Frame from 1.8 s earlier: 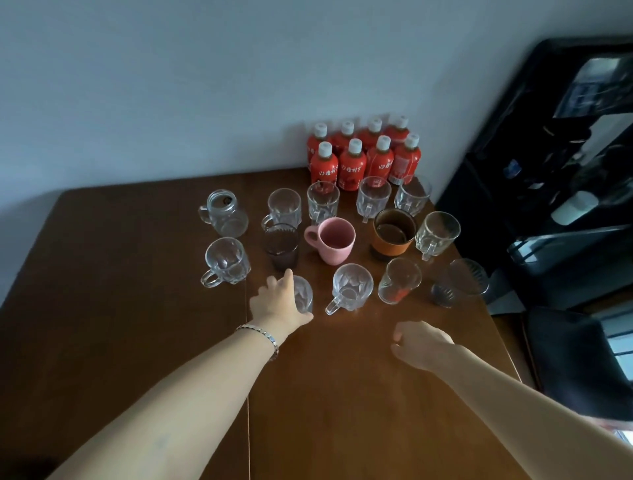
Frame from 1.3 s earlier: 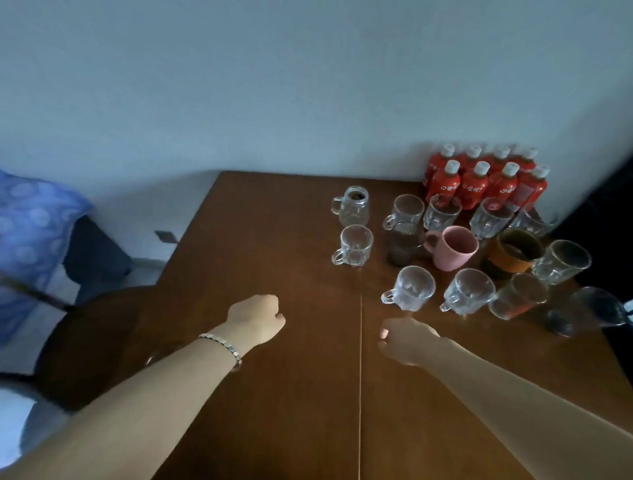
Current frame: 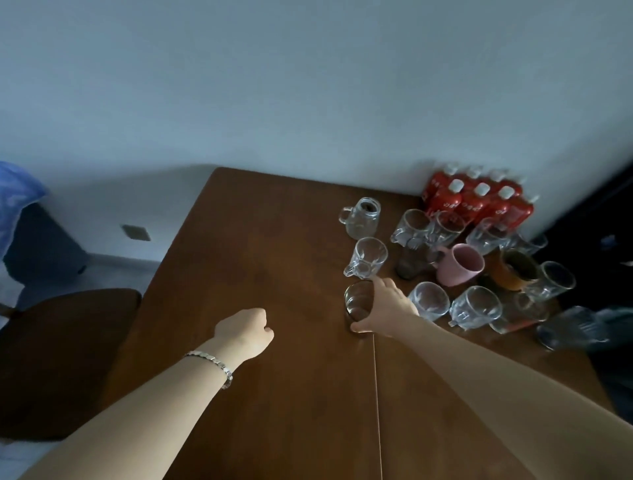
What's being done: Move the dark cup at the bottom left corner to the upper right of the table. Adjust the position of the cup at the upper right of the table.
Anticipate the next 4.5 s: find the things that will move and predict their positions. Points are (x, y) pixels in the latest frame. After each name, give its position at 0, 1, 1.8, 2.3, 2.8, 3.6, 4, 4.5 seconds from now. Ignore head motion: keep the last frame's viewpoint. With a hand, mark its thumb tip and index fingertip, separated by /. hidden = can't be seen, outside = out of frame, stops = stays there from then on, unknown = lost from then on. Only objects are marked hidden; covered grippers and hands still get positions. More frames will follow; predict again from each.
left hand: (266, 321)/(261, 322) (359, 303)/(352, 305) (523, 228)/(515, 220) (490, 244)/(492, 215) (504, 244)/(487, 220) (483, 212)/(475, 196) (427, 228)/(414, 202) (419, 234)/(403, 209)
right hand: (348, 327)/(369, 275) (454, 324)/(456, 322) (574, 249)/(568, 239) (515, 247)/(520, 224) (520, 243)/(529, 221) (530, 227)/(533, 210) (448, 222)/(466, 211) (442, 239)/(446, 209)

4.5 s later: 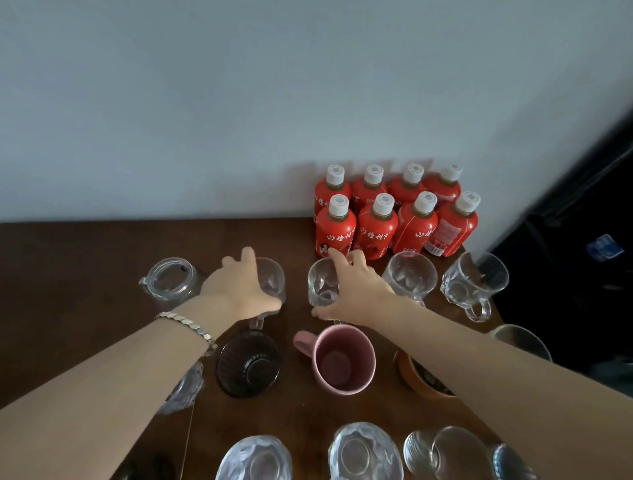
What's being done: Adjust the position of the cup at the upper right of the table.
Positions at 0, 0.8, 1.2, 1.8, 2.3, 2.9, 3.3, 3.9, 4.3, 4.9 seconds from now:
clear faceted glass mug: (254, 460) (254, 460) (254, 460) (254, 460) (254, 460) (254, 460) (254, 460) (254, 460) (254, 460) outside
smoky dark glass cup: (146, 469) (146, 469) (146, 469) (146, 469) (146, 469) (146, 469) (146, 469) (146, 469) (146, 469) outside
glass jar mug with handle: (173, 282) (173, 282) (173, 282) (183, 294) (188, 298) (184, 298) stops
clear faceted glass mug: (184, 388) (184, 388) (184, 388) (184, 388) (184, 388) (184, 388) (160, 383) (163, 381) (156, 390) (134, 412)
dark ribbed tumbler: (248, 363) (248, 363) (248, 363) (248, 363) (248, 363) (248, 363) (245, 358) (257, 370) (250, 378) (249, 396)
left hand: (276, 305)/(254, 259) (280, 301)/(254, 258) (282, 302)/(253, 256) (179, 300)/(170, 259) (196, 293)/(166, 270) (197, 286)/(155, 267) (153, 377)/(132, 313) (170, 411)/(148, 349) (166, 419)/(135, 355) outside/(91, 453)
right hand: (312, 312)/(326, 248) (320, 301)/(344, 253) (317, 301)/(345, 251) (332, 288)/(343, 261) (332, 297)/(341, 277) (336, 312)/(345, 288) (207, 396)/(255, 314) (219, 412)/(269, 339) (207, 417)/(264, 328) outside/(250, 415)

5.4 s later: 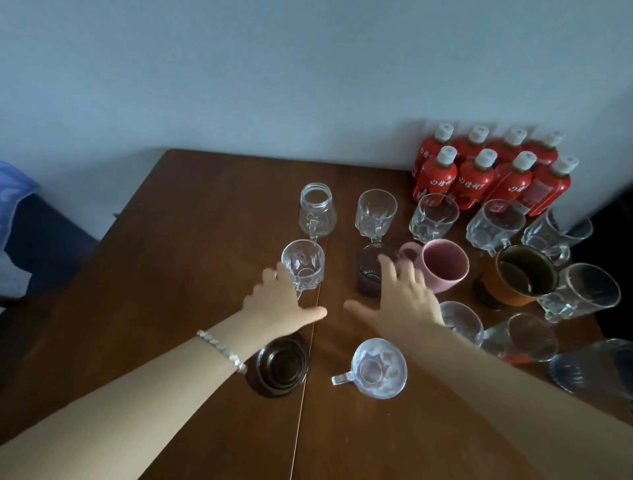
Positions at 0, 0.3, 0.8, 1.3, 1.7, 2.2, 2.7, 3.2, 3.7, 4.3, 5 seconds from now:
dark ribbed tumbler: (374, 269) (374, 265) (372, 274) (371, 275) (359, 275) stops
pink ceramic mug: (441, 264) (441, 264) (441, 264) (441, 264) (450, 264) (440, 266) (437, 278) (440, 271) (445, 273) (445, 273) hidden
clear faceted glass mug: (459, 324) (459, 324) (459, 324) (459, 324) (459, 324) (456, 353) (460, 374) stops
left hand: (327, 310)/(283, 255) (314, 285)/(304, 232) (318, 283)/(303, 241) (327, 274)/(304, 233) (460, 274)/(462, 235) (453, 291)/(447, 244) (472, 290)/(438, 245) (471, 285)/(428, 249) (472, 288)/(433, 250) (474, 287)/(434, 253) (517, 275)/(485, 230)
right hand: (343, 300)/(380, 246) (359, 280)/(379, 235) (350, 281)/(383, 240) (355, 269)/(398, 232) (489, 309)/(501, 271) (450, 371)/(453, 327) (498, 285)/(521, 242) (496, 298)/(521, 253) (493, 287)/(528, 245) (493, 284)/(532, 244) (565, 298)/(591, 261)

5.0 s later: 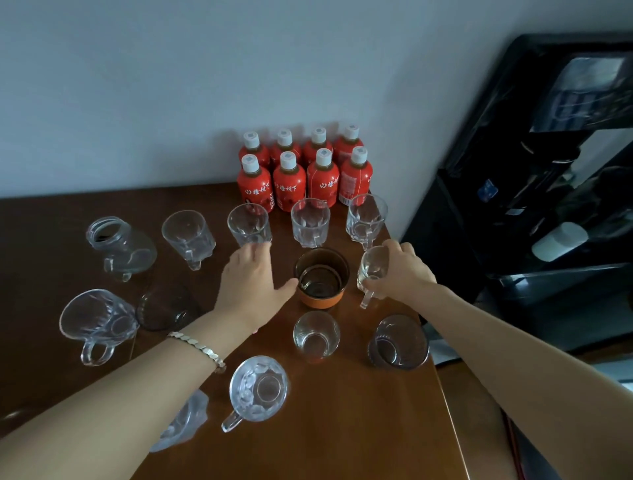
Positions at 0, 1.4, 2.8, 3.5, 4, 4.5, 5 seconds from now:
clear faceted glass mug: (258, 389) (258, 389) (263, 384) (249, 378) (249, 378) (249, 378) (265, 387)
clear tumbler with red print: (316, 336) (316, 336) (333, 374) (332, 375) (337, 366) (338, 367) (330, 373)
bluish ribbed tumbler: (398, 342) (398, 342) (398, 342) (395, 343) (417, 368) (408, 352) (414, 358)
left hand: (297, 275)/(268, 236) (301, 346)/(277, 299) (273, 412)/(247, 343) (338, 399)/(316, 323) (357, 391)/(333, 328) (363, 388)/(333, 330) (275, 353)/(271, 330)
right hand: (361, 282)/(383, 242) (317, 349)/(339, 309) (313, 395)/(341, 336) (374, 369)/(420, 300) (398, 389)/(429, 332) (382, 374)/(421, 319) (313, 416)/(332, 331)

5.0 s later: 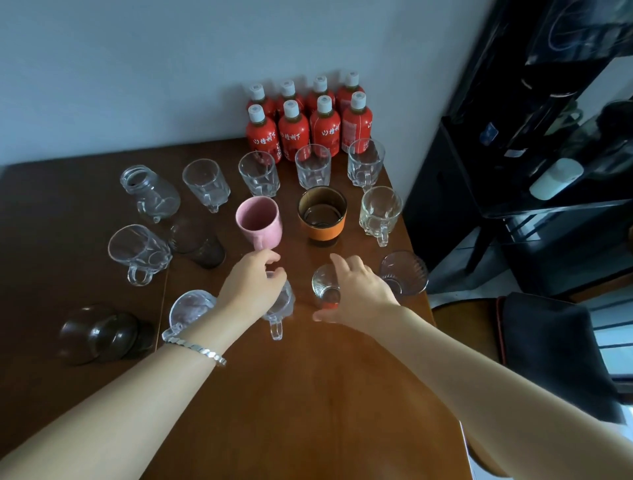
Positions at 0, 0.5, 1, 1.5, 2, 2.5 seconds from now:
smoky dark glass cup: (104, 335) (104, 335) (109, 329) (122, 320) (131, 313) (126, 318)
left hand: (281, 264)/(278, 249) (219, 288)/(215, 268) (99, 349)/(93, 290) (109, 352)/(104, 289) (128, 337)/(100, 285) (123, 344)/(94, 292)
right hand: (314, 312)/(330, 251) (316, 312)/(322, 246) (148, 342)/(201, 277) (175, 335)/(199, 273) (183, 333)/(198, 273) (177, 328)/(198, 271)

